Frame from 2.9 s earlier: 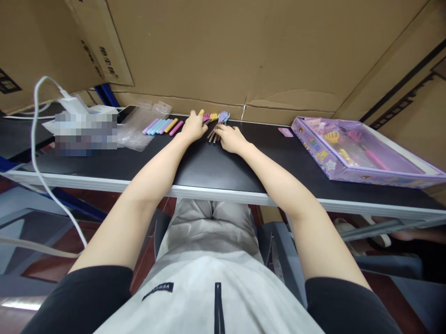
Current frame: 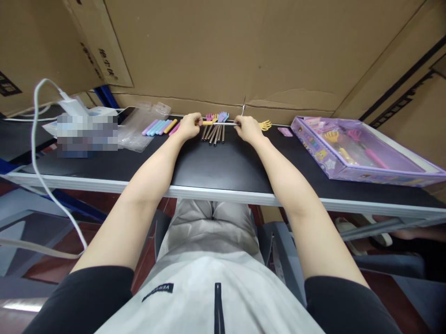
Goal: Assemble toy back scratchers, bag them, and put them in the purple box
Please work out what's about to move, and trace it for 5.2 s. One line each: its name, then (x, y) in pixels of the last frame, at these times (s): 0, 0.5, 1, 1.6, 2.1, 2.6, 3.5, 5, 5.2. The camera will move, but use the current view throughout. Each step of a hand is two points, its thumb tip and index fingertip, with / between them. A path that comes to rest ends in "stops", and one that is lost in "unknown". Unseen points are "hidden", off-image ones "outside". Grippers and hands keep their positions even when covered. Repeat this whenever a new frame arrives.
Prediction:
left hand: (196, 129)/(199, 125) (197, 128)/(200, 125) (206, 125)/(205, 125) (207, 125)/(207, 123) (210, 125)/(210, 124) (212, 127)/(211, 127) (191, 105)/(194, 119) (202, 101)/(204, 114) (203, 104)/(205, 115)

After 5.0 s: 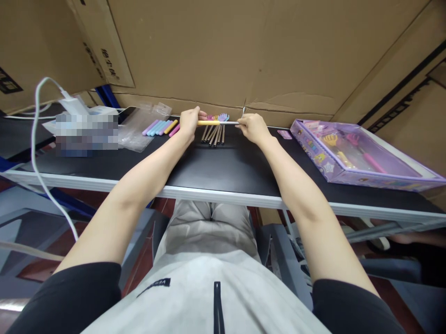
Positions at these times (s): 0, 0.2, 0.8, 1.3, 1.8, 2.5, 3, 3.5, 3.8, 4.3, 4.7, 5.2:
back scratcher with yellow claw and metal rod: (236, 123) (236, 123) (239, 124) (236, 132) (239, 136) (239, 137) (239, 137) (240, 137) (238, 137) (236, 123) (229, 123) (223, 123)
yellow handle grip: (208, 122) (209, 123) (221, 128) (227, 144) (240, 148) (240, 148) (240, 148) (240, 148) (224, 143) (218, 126) (216, 125) (214, 124)
left hand: (203, 103)/(205, 115) (204, 106)/(206, 117) (221, 123)/(217, 132) (232, 136)/(229, 142) (197, 128)/(196, 130) (197, 134)/(199, 134) (198, 134)/(199, 134) (197, 133)/(199, 134) (198, 133)/(199, 134) (210, 113)/(210, 115) (219, 127)/(222, 128) (208, 124)/(209, 127)
right hand: (237, 125)/(236, 131) (237, 126)/(236, 132) (243, 124)/(241, 128) (238, 132)/(231, 133) (242, 137)/(232, 133) (245, 139)/(243, 140) (245, 137)/(241, 133) (244, 137)/(235, 138) (243, 136)/(236, 137) (239, 126)/(232, 125) (231, 125)/(227, 125) (241, 118)/(240, 119)

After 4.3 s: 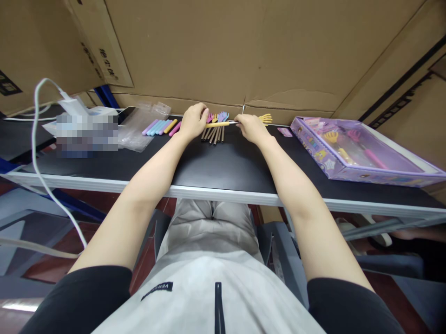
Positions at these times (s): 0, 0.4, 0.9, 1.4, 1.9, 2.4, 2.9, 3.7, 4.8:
back scratcher with yellow claw and metal rod: (236, 122) (228, 122) (223, 121) (230, 114) (232, 111) (244, 108) (244, 112) (232, 115) (234, 110)
yellow handle grip: (217, 124) (216, 124) (214, 122) (212, 121) (214, 118) (191, 116) (191, 122) (212, 121) (192, 119)
left hand: (209, 112)/(210, 114) (219, 125)/(221, 126) (208, 123)/(209, 125) (213, 121)/(214, 125) (216, 119)/(216, 123) (194, 117)/(195, 119) (192, 123)/(192, 125) (213, 122)/(211, 127) (194, 119)/(196, 121)
right hand: (238, 124)/(232, 123) (230, 124)/(227, 124) (241, 116)/(240, 117) (236, 103)/(242, 111) (240, 95)/(244, 106) (297, 83)/(287, 103) (292, 88)/(285, 107) (241, 100)/(246, 113) (268, 101)/(269, 107)

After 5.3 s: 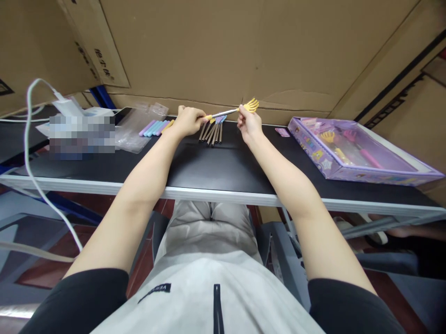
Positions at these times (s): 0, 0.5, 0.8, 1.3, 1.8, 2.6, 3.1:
back scratcher with yellow claw and metal rod: (226, 112) (238, 107) (234, 108) (230, 114) (232, 119) (237, 132) (238, 134)
yellow handle grip: (206, 118) (182, 114) (187, 114) (208, 120) (222, 129) (241, 141) (243, 147)
left hand: (206, 119)/(206, 123) (184, 112)/(184, 116) (190, 114)/(190, 117) (210, 121)/(209, 126) (226, 126)/(219, 136) (192, 121)/(187, 119) (108, 133)/(93, 130)
right hand: (240, 92)/(243, 109) (294, 91)/(289, 102) (276, 99)/(276, 105) (237, 98)/(243, 114) (233, 111)/(237, 119) (234, 132)/(237, 130) (235, 135)/(237, 138)

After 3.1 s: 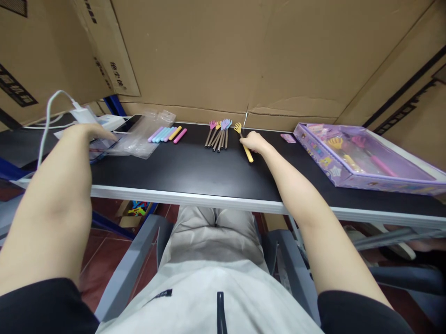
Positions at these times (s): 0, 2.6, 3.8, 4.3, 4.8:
clear plastic bag: hidden (142, 90) (200, 113) (206, 132) (197, 134)
left hand: (119, 138)/(104, 136) (141, 92)/(133, 76) (195, 110)/(193, 100) (199, 110)/(189, 98) (219, 136)/(227, 127)
right hand: (240, 141)/(242, 144) (256, 143)/(254, 141) (227, 141)/(226, 133) (233, 134)/(234, 128) (224, 136)/(227, 130)

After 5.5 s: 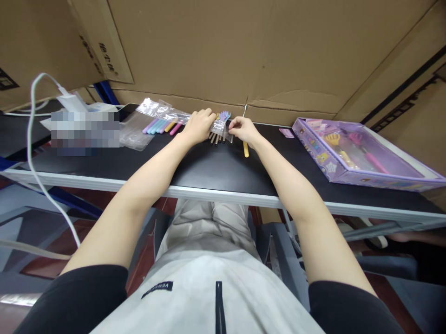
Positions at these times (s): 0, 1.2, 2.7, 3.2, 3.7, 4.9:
back scratcher with yellow claw and metal rod: (245, 139) (245, 137) (249, 127) (244, 128) (239, 130) (207, 130)
yellow handle grip: (246, 148) (246, 147) (290, 119) hidden hidden (227, 133)
clear plastic bag: (185, 118) (182, 123) (174, 125) (175, 125) (175, 125) (179, 123)
left hand: (210, 126)/(218, 123) (207, 130)/(210, 126) (196, 132)/(205, 126) (200, 134)/(206, 128) (203, 133)/(207, 130) (204, 130)/(210, 126)
right hand: (229, 133)/(230, 128) (232, 128)/(236, 131) (250, 130)/(254, 128) unknown

